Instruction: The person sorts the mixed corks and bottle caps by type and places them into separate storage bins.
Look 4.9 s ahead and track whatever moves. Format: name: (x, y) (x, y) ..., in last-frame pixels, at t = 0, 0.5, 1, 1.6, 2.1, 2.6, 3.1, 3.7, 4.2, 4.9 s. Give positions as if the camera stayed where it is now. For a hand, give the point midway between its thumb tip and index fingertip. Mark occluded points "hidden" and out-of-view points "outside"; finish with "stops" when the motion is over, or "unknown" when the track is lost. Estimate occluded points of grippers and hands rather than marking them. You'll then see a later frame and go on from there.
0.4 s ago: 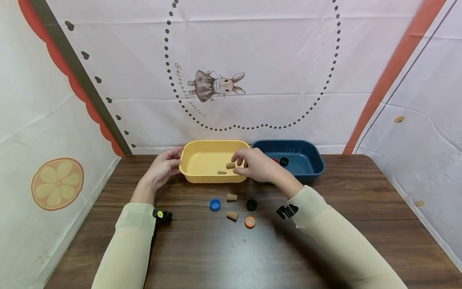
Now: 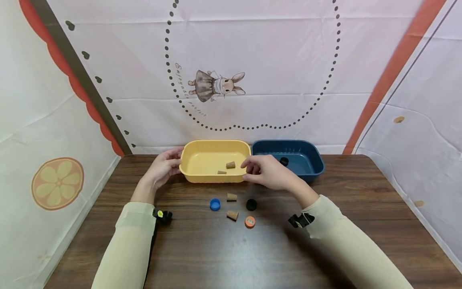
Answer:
black bottle cap: (251, 205) (251, 205) (251, 205) (251, 205) (251, 205) (255, 198) (267, 182) (285, 167) (295, 160) (296, 163)
right hand: (240, 174) (249, 189) (249, 199) (247, 206) (247, 207) (251, 201) (262, 184) (281, 167) (291, 161) (293, 161)

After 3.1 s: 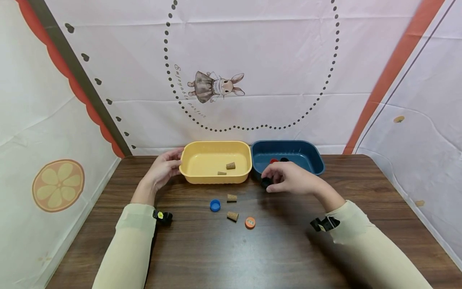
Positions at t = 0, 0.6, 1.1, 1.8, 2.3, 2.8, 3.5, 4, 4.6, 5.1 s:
black bottle cap: (266, 182) (285, 167) (294, 161) (296, 163) stops
right hand: (262, 184) (280, 168) (290, 161) (293, 161) (292, 159) (288, 160) (267, 183) (256, 199) (246, 217) (245, 224)

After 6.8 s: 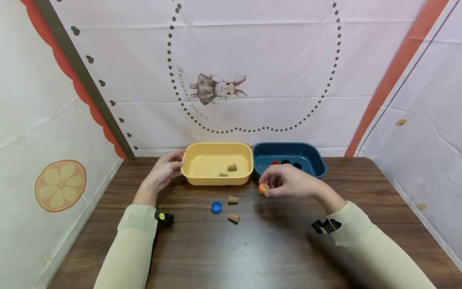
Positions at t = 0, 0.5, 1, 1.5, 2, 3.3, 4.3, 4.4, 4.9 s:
orange bottle cap: (263, 189) (271, 167) (271, 160) (269, 159) (266, 160) (263, 165) stops
right hand: (260, 190) (267, 169) (267, 161) (265, 160) (263, 162) (260, 160) (234, 196) (232, 197) (227, 201)

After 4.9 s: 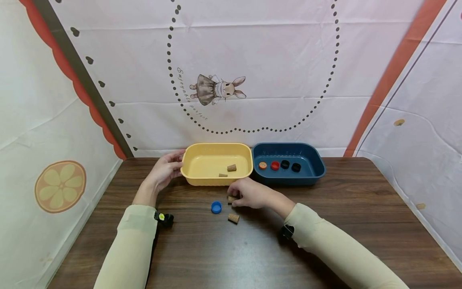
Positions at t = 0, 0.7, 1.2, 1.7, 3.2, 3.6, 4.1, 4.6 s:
tan cork stopper: (232, 200) (230, 200) (233, 184) (239, 165) (242, 168) stops
right hand: (227, 201) (226, 202) (228, 187) (234, 166) (235, 154) (231, 155) (231, 160) (229, 176)

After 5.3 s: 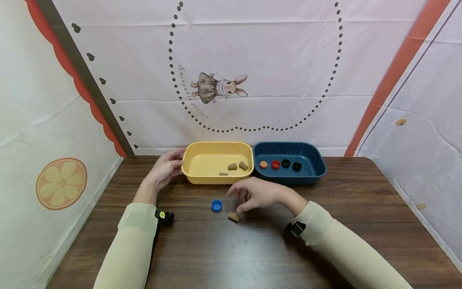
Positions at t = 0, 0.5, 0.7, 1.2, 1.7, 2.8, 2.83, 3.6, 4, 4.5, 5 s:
tan cork stopper: (234, 217) (234, 217) (234, 217) (234, 216) (235, 215) (234, 179) (233, 178) (230, 160) (227, 157) (225, 159) (220, 166)
right hand: (230, 204) (228, 217) (228, 218) (228, 221) (229, 219) (228, 181) (228, 180) (225, 162) (222, 159) stops

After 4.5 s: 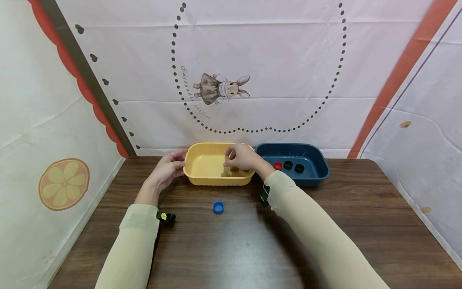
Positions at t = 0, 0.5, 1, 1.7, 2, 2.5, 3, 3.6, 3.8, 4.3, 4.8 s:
tan cork stopper: (227, 160) (222, 167) (216, 167) stops
blue bottle cap: (219, 208) (219, 208) (219, 208) (219, 208) (219, 208) (219, 208) (218, 208) (219, 207) (219, 208) (222, 204) (230, 195)
right hand: (222, 161) (222, 159) (222, 160) (217, 173) (213, 186) (213, 202) (213, 208) (214, 211) (214, 210) (216, 206) (226, 197)

